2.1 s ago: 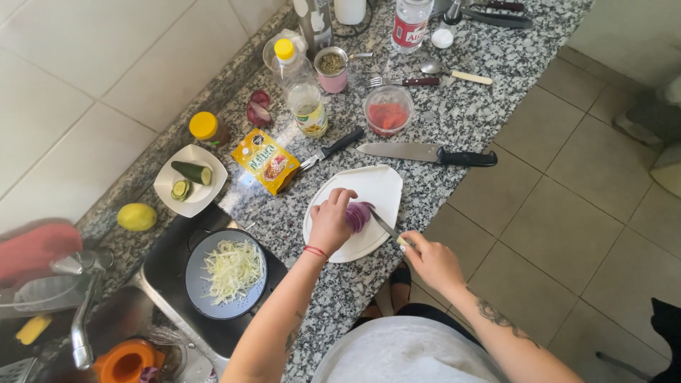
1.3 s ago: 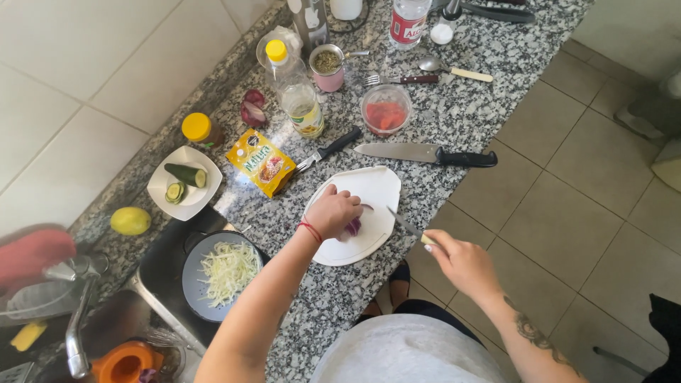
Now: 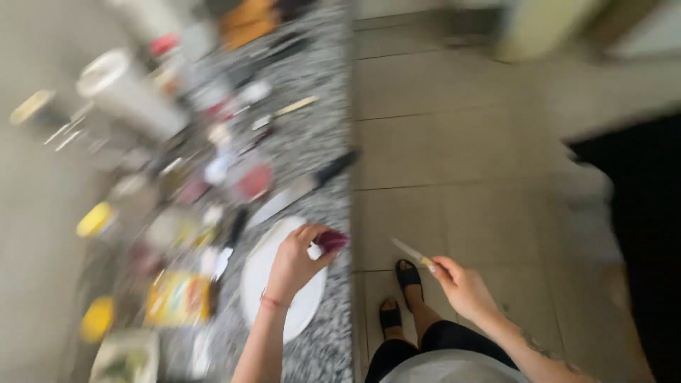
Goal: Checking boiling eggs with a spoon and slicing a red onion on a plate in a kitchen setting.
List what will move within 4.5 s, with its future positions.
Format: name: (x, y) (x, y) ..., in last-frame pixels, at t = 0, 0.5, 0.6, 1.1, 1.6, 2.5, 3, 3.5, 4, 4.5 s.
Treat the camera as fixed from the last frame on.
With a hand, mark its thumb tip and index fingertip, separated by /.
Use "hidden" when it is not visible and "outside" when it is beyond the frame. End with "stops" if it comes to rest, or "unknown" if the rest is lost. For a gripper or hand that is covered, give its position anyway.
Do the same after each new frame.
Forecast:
small knife with cream handle: (415, 254) outside outside outside outside outside outside outside outside outside
bunch of sliced red onion: (331, 240) outside outside outside outside outside outside outside outside outside
left hand: (334, 251)/(331, 233) outside outside outside outside outside outside outside outside outside
right hand: (433, 269)/(430, 265) outside outside outside outside outside outside outside outside outside

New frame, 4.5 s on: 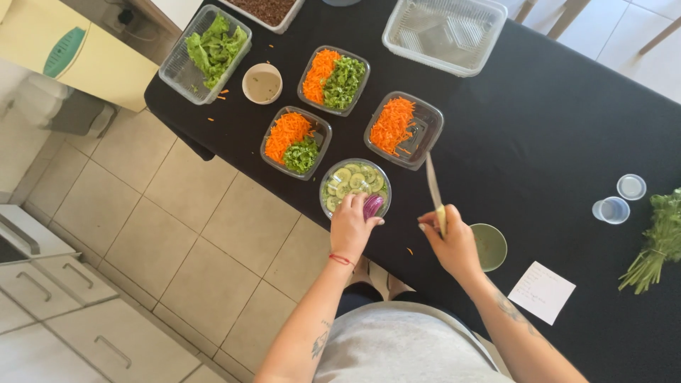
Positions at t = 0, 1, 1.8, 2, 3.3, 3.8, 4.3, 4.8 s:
small knife with cream handle: (437, 200) (383, 179) (222, 280) (145, 367) outside outside (70, 357) outside
bunch of sliced red onion: (371, 206) (373, 203) (350, 219) stops
left hand: (382, 221)/(366, 196) (356, 216)/(357, 199) outside outside outside outside outside outside
right hand: (423, 227)/(434, 223) (378, 209)/(391, 199) (241, 288)/(257, 294) outside outside outside outside/(59, 365) outside

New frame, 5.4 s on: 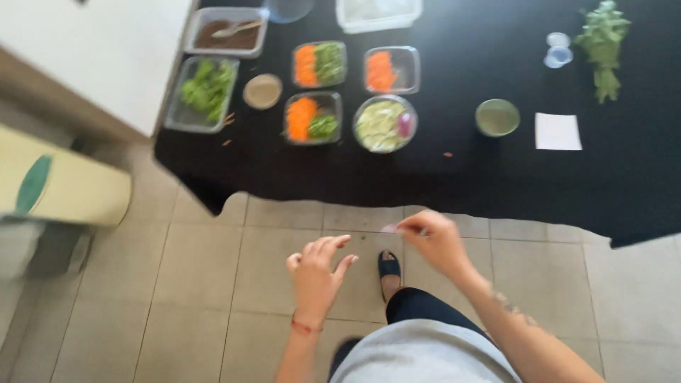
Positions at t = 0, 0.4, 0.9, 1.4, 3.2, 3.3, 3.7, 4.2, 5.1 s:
bunch of sliced red onion: (405, 126) (405, 126) (405, 126) (409, 102) (408, 179) hidden hidden hidden hidden
thin red onion slice: (390, 228) (435, 120) (417, 107) (416, 103) hidden hidden hidden hidden hidden
left hand: (352, 258)/(348, 239) (393, 144)/(393, 138) (398, 123)/(409, 108) (395, 120)/(407, 100) unknown
right hand: (400, 231)/(401, 229) (434, 132)/(439, 135) (415, 121)/(418, 124) (414, 119)/(418, 116) outside outside outside outside outside

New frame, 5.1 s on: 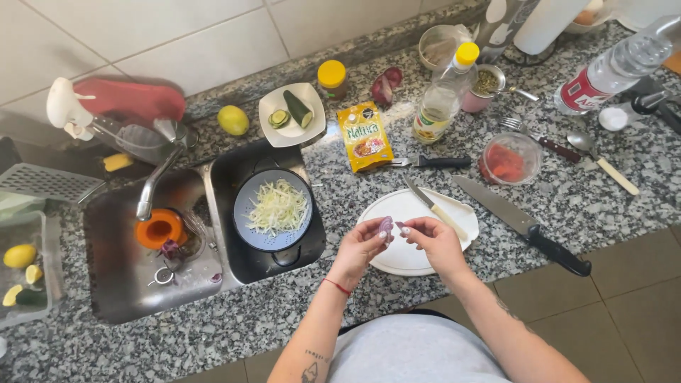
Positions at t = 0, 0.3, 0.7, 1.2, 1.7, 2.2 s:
small knife with cream handle: (434, 207) (434, 207) (434, 207) (434, 207) (434, 207) (488, 205)
curved red onion pieces: (385, 227) (386, 226) (396, 230) (305, 168) (285, 131) (285, 131)
left hand: (386, 236)/(384, 219) (385, 234)/(387, 220) (400, 238)/(392, 223) (309, 169)/(304, 165) (323, 175)/(319, 160) (346, 254)/(347, 243)
right hand: (403, 232)/(405, 223) (403, 232)/(405, 225) (401, 238)/(404, 232) (440, 241)/(442, 233) (479, 248)/(482, 242) (497, 222)/(505, 215)

